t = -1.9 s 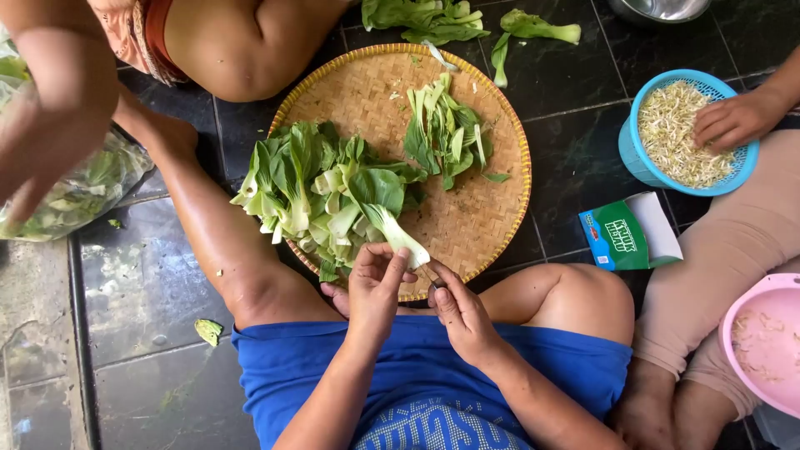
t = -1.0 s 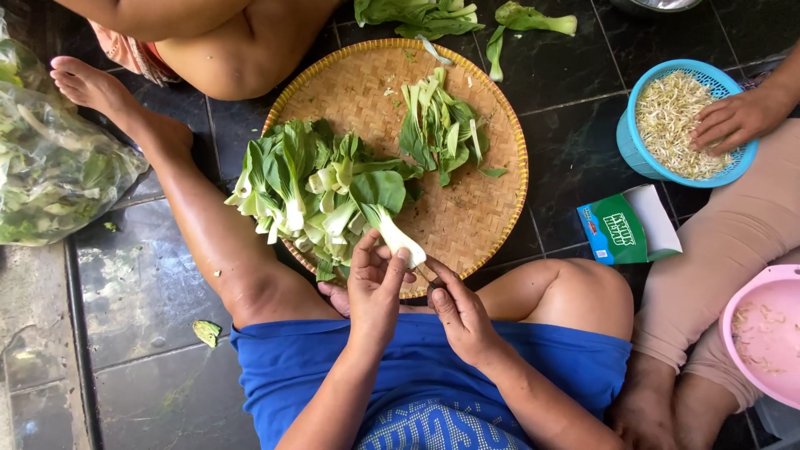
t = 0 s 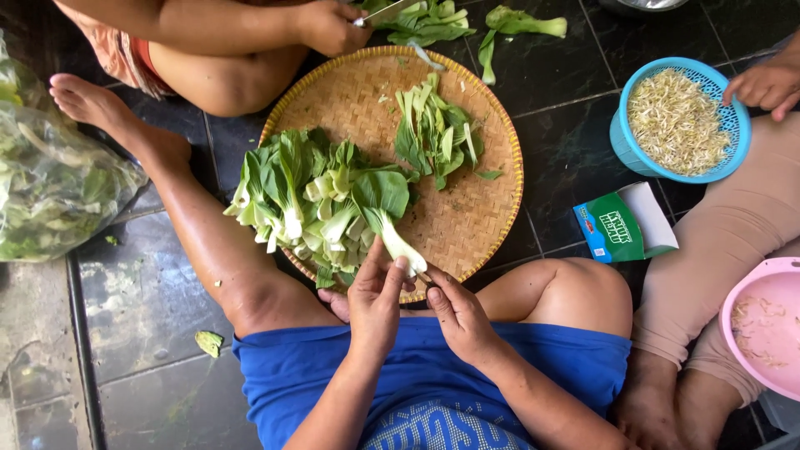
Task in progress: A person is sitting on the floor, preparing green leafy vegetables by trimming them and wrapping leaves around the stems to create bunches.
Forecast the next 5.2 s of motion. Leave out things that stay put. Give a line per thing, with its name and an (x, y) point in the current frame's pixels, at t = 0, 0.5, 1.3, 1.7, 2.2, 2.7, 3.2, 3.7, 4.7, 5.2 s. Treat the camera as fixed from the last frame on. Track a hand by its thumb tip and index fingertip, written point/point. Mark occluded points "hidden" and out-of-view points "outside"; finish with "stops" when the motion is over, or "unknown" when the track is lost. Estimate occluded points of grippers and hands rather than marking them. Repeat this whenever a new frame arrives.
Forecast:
small knife with blue handle: (430, 281) (447, 281) (473, 281) (462, 279) (461, 270) (473, 262) (516, 208) (461, 265) (458, 139) (449, 184)
bok choy stalk with broad round leaf: (389, 222) (410, 232) (429, 246) (426, 248) (444, 251) (446, 250) (434, 280) (413, 267) hidden hidden
left hand: (402, 263)/(382, 233) (413, 276)/(399, 245) (433, 282)/(432, 271) (442, 291)/(429, 279) (428, 291)/(442, 282) (423, 299)/(436, 294) (409, 320)/(421, 313) (420, 271)/(427, 275) (351, 188)/(328, 184) (342, 183)/(334, 170)
right hand: (432, 292)/(416, 261) (436, 279)/(423, 248) (436, 281)/(446, 245) (444, 286)/(448, 258) (447, 276)/(457, 255) (453, 268)/(468, 245) (505, 214)/(523, 195) (432, 287)/(426, 265) (444, 145)/(458, 130) (455, 170)/(448, 168)

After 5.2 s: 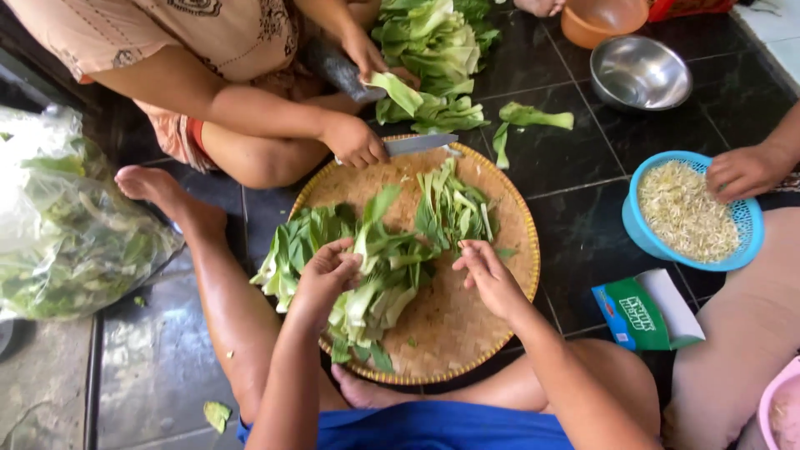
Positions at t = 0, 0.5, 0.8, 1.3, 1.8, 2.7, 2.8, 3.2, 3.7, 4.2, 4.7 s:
small knife with blue handle: (461, 265) (442, 357) (447, 368) (448, 376) (455, 375) (469, 373) (470, 376) (470, 372) (492, 361) (533, 329) (451, 367)
bok choy stalk with long light green leaf: (371, 228) (377, 261) (391, 281) (411, 298) (418, 306) (431, 332) (429, 331) (450, 348) (453, 384) (430, 404) (414, 377)
left hand: (357, 260)/(351, 246) (398, 325)/(400, 309) (412, 342)/(412, 328) (418, 353)/(406, 311) (424, 366)/(415, 324) (429, 399)/(436, 363) (443, 398)/(441, 372) (450, 410)/(449, 389) outside/(438, 430) (417, 446)/(422, 426) (395, 386)/(402, 365)
right hand: (467, 253)/(460, 248) (445, 369)/(433, 329) (448, 381)/(440, 339) (446, 389)/(438, 344) (445, 381)/(436, 341) (449, 381)/(447, 337) (446, 382)/(442, 340) (459, 377)/(468, 336) (479, 364)/(507, 322) (499, 332)/(523, 292) (445, 385)/(429, 350)

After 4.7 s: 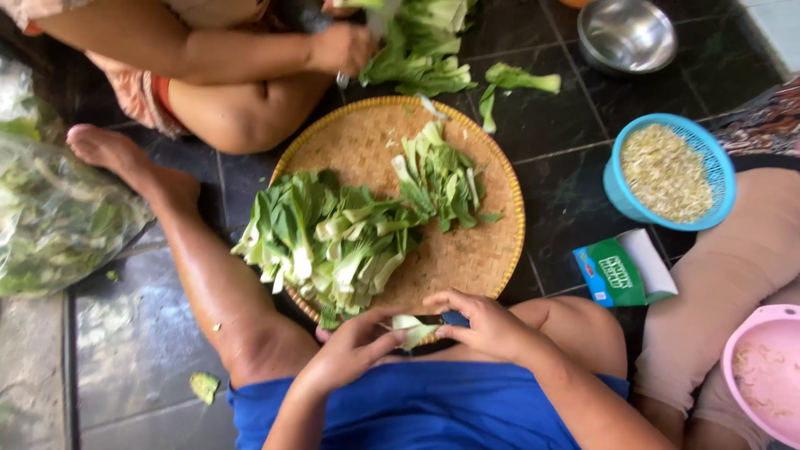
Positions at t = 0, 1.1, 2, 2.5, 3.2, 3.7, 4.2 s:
small knife with blue handle: (450, 319) (484, 227) (401, 348) (411, 350) hidden hidden (442, 339)
bok choy stalk with dark veined leaf: hidden hidden (330, 290) (347, 299) (377, 304) (402, 321) (405, 321)
left hand: (397, 339)/(402, 320) (324, 266)/(302, 259) (355, 319)/(344, 306) (375, 327)/(368, 318) (397, 342)/(398, 313) (414, 365)/(421, 330) (430, 380)/(429, 346)
right hand: (445, 336)/(428, 304) (462, 231)/(467, 215) (404, 358)/(391, 331) (415, 361)/(403, 332) (418, 354)/(409, 321) (422, 366)/(414, 319) (424, 343)/(437, 300)

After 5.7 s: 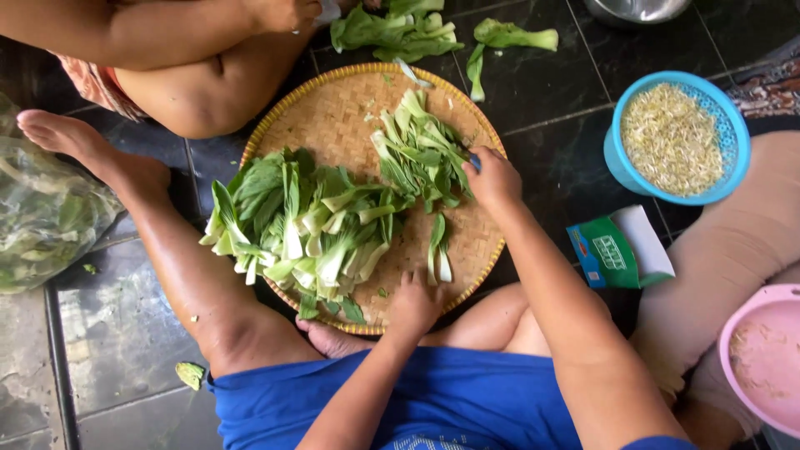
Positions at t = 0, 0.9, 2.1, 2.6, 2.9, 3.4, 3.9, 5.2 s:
small knife with blue handle: (474, 161) (466, 216) (418, 131) (413, 132) (415, 102) (455, 220) (507, 177) (495, 123)
small pile of cut bok choy strips: (420, 150) (420, 150) (415, 172) (415, 171) (432, 150) (449, 219) (461, 223) (451, 209)
left hand: (445, 289)/(420, 268) (398, 322)/(389, 298) (211, 280)/(211, 269) (213, 277)/(213, 265) (205, 284)/(202, 270) (342, 317)/(354, 293) (422, 269)/(420, 247) (438, 258)/(423, 239)
right hand: (464, 165)/(471, 154) (463, 222)/(447, 221) (384, 157)/(400, 90) (400, 144)/(403, 114) (396, 123)/(401, 78) (449, 256)/(436, 264) (478, 176)/(468, 175) (492, 136)/(475, 134)

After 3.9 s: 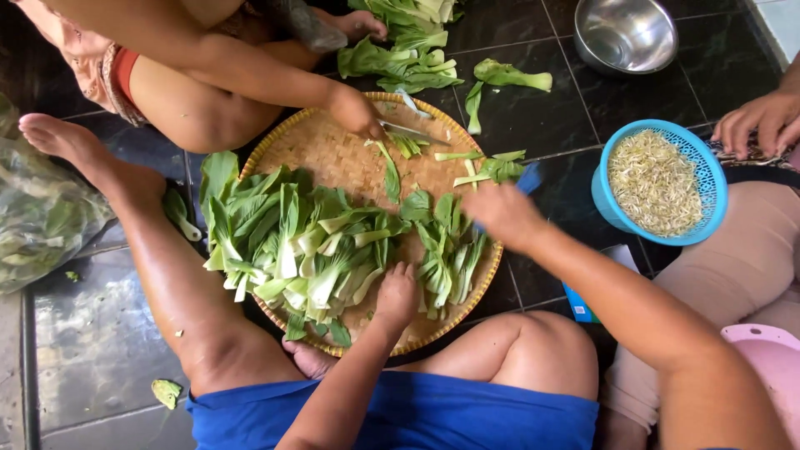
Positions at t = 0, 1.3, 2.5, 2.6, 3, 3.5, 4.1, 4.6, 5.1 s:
small knife with blue handle: (498, 206) (489, 150) (484, 232) (493, 216) (490, 276) (501, 243) (506, 243) (463, 290) (462, 279)
left hand: (410, 288)/(410, 266) (425, 282)/(412, 260) (451, 250)/(446, 242) (447, 245)/(446, 240) (443, 273)/(434, 256) (403, 258)/(406, 243) (375, 260)/(376, 226) (372, 237)/(372, 230) (365, 216)/(362, 213)
right hand: (470, 203)/(459, 201) (486, 162)/(470, 159) (457, 241)/(456, 233) (471, 227)/(467, 215) (502, 274)/(463, 264) (489, 245)/(487, 226) (497, 247)/(502, 234) (442, 288)/(431, 278) (445, 297)/(441, 273)

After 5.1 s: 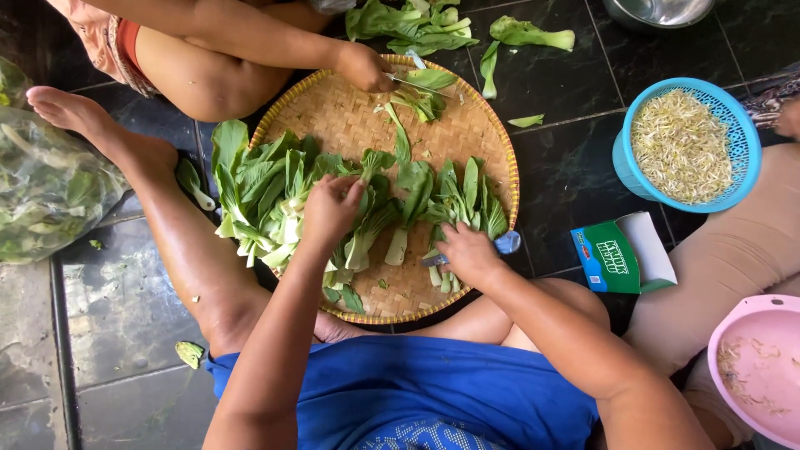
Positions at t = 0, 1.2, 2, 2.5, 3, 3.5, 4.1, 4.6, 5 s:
small knife with blue handle: (462, 252) (386, 319) (391, 329) (399, 324) (408, 318) (417, 313) (429, 318) (433, 317) (441, 279)
slender bok choy stalk: hidden (350, 253) (370, 274) (375, 280) (391, 291) (398, 294) (376, 298) (363, 283) (404, 262)
left hand: (364, 186)/(361, 183) (356, 284)/(355, 262) (371, 305)/(362, 266) (373, 314)/(367, 272) (388, 328)/(378, 282) (403, 341)/(396, 288) (409, 323)/(408, 312) (378, 318)/(376, 315) (409, 295)/(416, 307)
right hand: (445, 270)/(441, 246) (393, 330)/(380, 297) (397, 327)/(384, 292) (392, 327)/(381, 290) (406, 319)/(392, 284) (399, 319)/(399, 283) (399, 311)/(403, 272) (419, 321)/(413, 292) (409, 279)/(416, 273)

